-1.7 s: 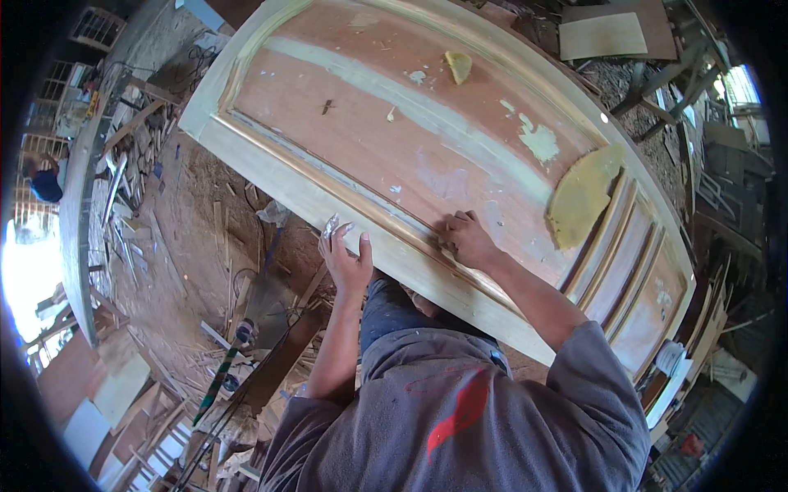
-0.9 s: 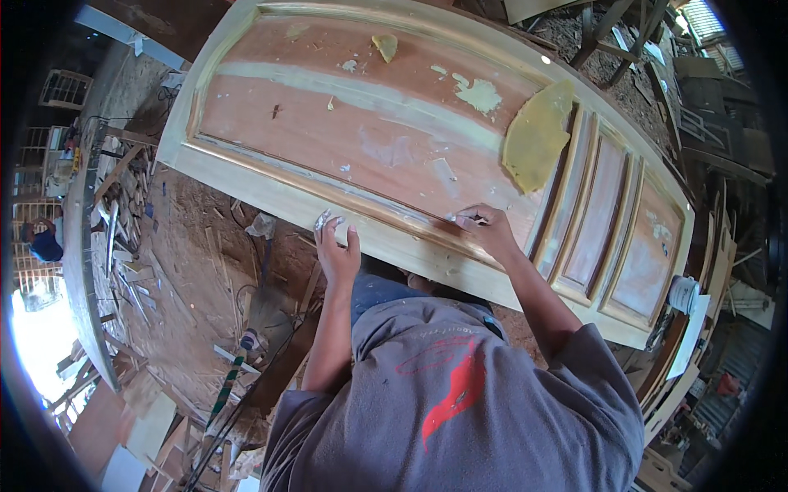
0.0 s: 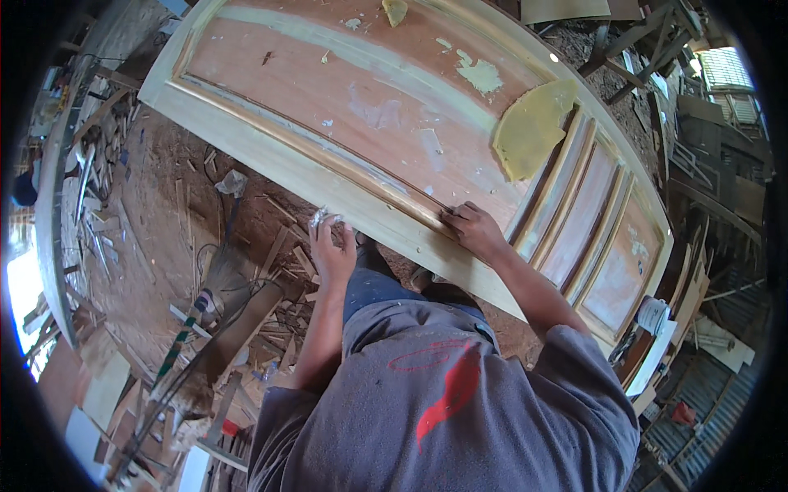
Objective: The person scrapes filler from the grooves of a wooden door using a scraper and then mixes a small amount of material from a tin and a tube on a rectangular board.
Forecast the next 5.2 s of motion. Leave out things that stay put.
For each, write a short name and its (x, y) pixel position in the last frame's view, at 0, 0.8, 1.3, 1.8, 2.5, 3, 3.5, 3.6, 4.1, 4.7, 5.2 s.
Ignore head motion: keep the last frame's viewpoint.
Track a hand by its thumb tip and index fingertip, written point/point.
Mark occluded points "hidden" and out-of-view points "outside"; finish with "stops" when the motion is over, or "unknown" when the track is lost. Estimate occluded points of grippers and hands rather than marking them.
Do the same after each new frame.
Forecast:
left hand: (347, 226)/(337, 217) (390, 259)/(379, 249) (389, 237)/(378, 225) (383, 210)/(377, 188) (360, 185)/(353, 160) (358, 192)/(352, 164) (336, 172)/(345, 145) stops
right hand: (453, 225)/(446, 219) (460, 223)/(460, 221) (457, 221)/(454, 220) (452, 228)/(449, 221) (465, 231)/(470, 232) (447, 221)/(451, 219) (484, 255)/(500, 253) (494, 262)/(511, 260) (497, 283)/(513, 279) (486, 278)/(488, 273) (496, 275)/(502, 271)

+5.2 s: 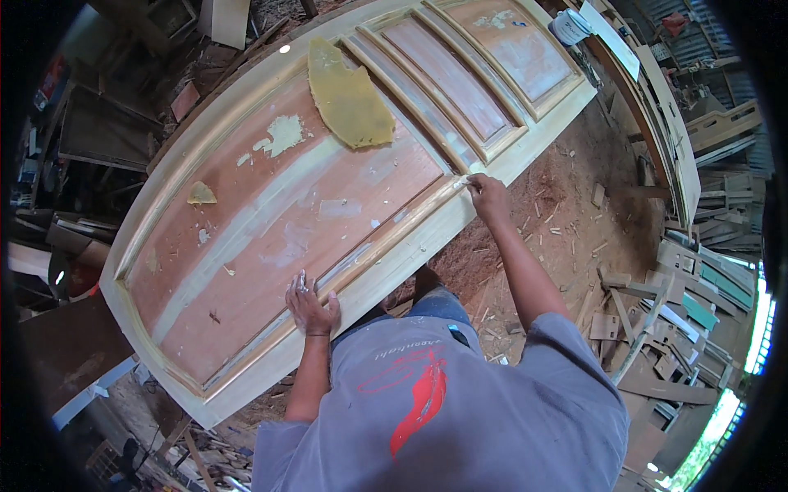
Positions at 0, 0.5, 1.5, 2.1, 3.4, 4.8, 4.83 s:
left hand: (331, 294)/(312, 278) (331, 293)/(312, 278) (333, 294)/(314, 279) (333, 294)/(314, 278) (331, 294)/(312, 279) (347, 263)/(323, 263) (348, 262)/(323, 263)

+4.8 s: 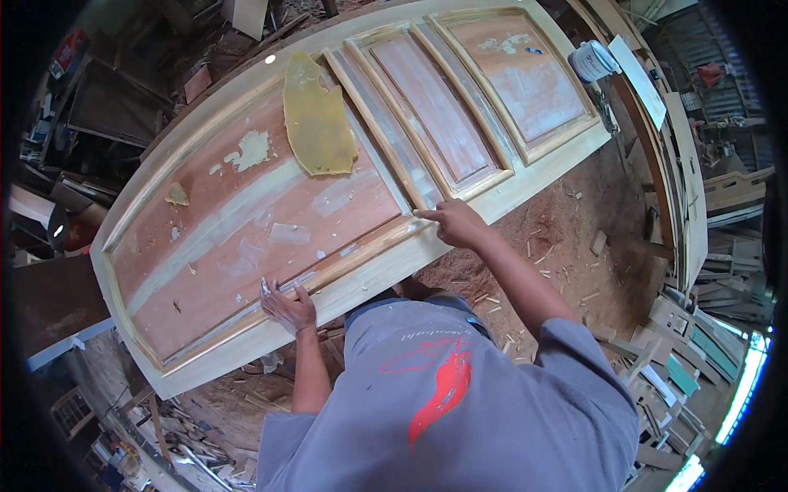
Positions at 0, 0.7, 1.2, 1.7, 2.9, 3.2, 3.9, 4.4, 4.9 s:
dark flat metal scraper blade: hidden (601, 96) (601, 96) (601, 96) (544, 138) (420, 190) (353, 232) (354, 227) (397, 225)
left hand: (296, 283)/(273, 279) (304, 271)/(285, 266) (476, 182)/(469, 171) (575, 137)/(560, 118) (506, 229)/(496, 229) (408, 249)/(389, 256) (366, 261)/(339, 275) stops
right hand: (444, 223)/(427, 214) (455, 227)/(450, 222) (497, 198)/(495, 178) (612, 142)/(593, 132) (545, 141)/(541, 138) (426, 184)/(419, 180) (354, 216)/(353, 216) (357, 211)/(355, 213) (411, 226)/(404, 216)

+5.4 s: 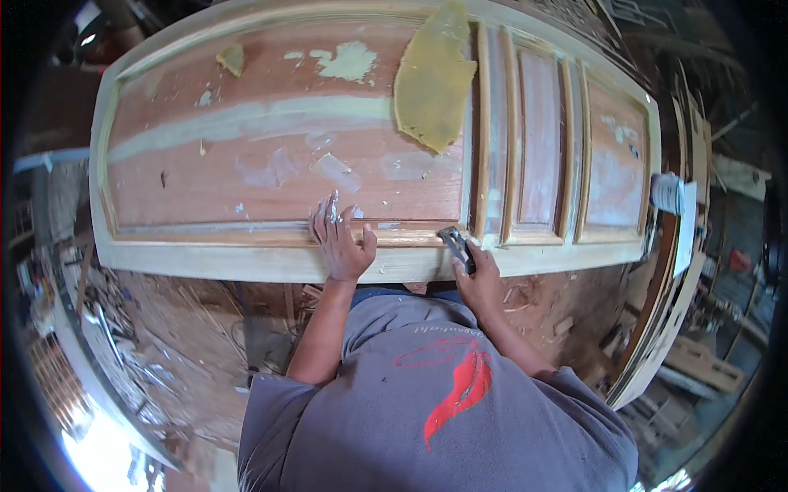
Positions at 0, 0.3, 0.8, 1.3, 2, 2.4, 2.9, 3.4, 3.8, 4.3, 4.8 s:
dark flat metal scraper blade: (456, 246) (461, 248) (449, 242) (448, 246) (440, 244) (436, 245) (429, 240) (427, 242) (436, 244) (443, 250) (473, 254)
left hand: (368, 226)/(351, 206) (371, 225)/(355, 201) (408, 231)/(397, 190) (412, 236)/(405, 193) (399, 227)/(390, 185) (398, 223)/(389, 173) (399, 224)/(393, 175) (390, 225)/(380, 178) (376, 224)/(364, 177) (362, 222)/(343, 172) (408, 221)/(406, 164)
right hand: (454, 262)/(467, 243) (463, 253)/(456, 258) (448, 253)/(450, 239) (446, 251)/(448, 236) (439, 249)/(442, 235) (434, 250)/(438, 235) (426, 251)/(429, 236) (422, 250)/(426, 236) (432, 252)/(440, 238) (434, 253)/(440, 238) (449, 251)/(457, 237)

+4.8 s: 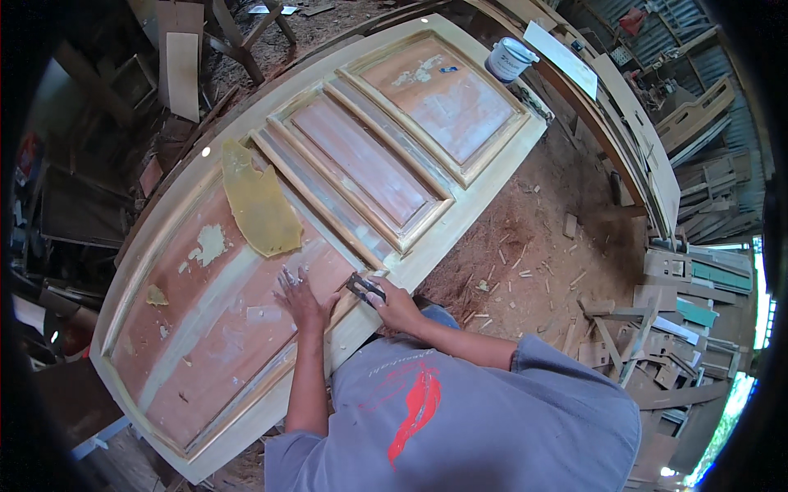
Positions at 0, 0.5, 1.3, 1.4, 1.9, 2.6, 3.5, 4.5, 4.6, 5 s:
dark flat metal scraper blade: (364, 289) (377, 277) (342, 275) (339, 273) (290, 320) (311, 321) (271, 330) (279, 338) (280, 335) (295, 321)
left hand: (337, 298)/(297, 268) (302, 325)/(276, 325) (295, 358)/(276, 371) (295, 358)/(277, 371) (297, 357)/(277, 371) stops
right hand: (370, 295)/(370, 280) (377, 281)/(377, 275) (347, 281)/(339, 270) (338, 278)/(330, 269) (297, 328)/(291, 326) (320, 314)/(321, 306) (287, 342)/(285, 332) (283, 341)/(279, 336) (286, 338)/(282, 334) (300, 325)/(297, 321)

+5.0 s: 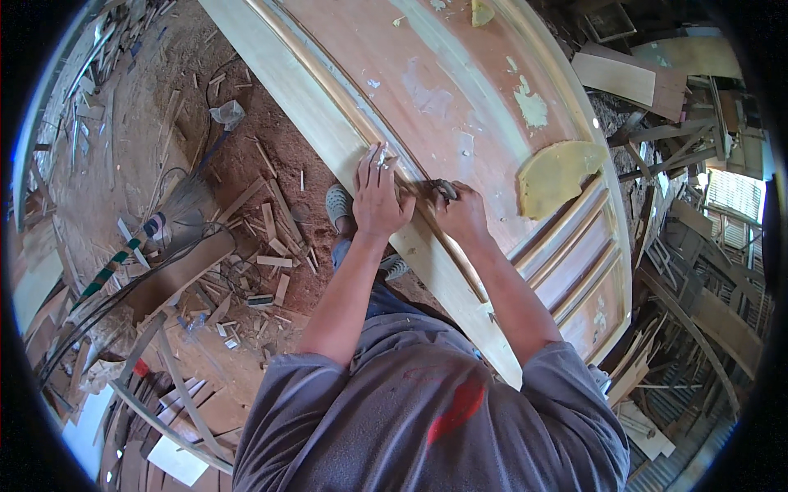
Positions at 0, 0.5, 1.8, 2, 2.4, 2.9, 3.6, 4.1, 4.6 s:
dark flat metal scraper blade: (442, 189) (460, 214) (489, 256) (475, 242) (480, 256) (491, 274) (501, 284) (506, 294) (479, 297)
left hand: (405, 192)/(394, 154) (400, 186)/(394, 153) (397, 184)/(391, 152) (397, 185)/(391, 152) (397, 185)/(392, 152) (396, 186)/(392, 154) (398, 186)/(395, 153) (390, 186)/(388, 156) (447, 273)/(443, 262)
right hand: (439, 195)/(439, 191) (455, 220)/(455, 215) (482, 256)/(480, 252) (470, 245)/(469, 240) (474, 260)/(474, 247) (488, 278)/(487, 266) (494, 285)/(495, 277) (512, 295)/(499, 288) (492, 305)/(480, 296)

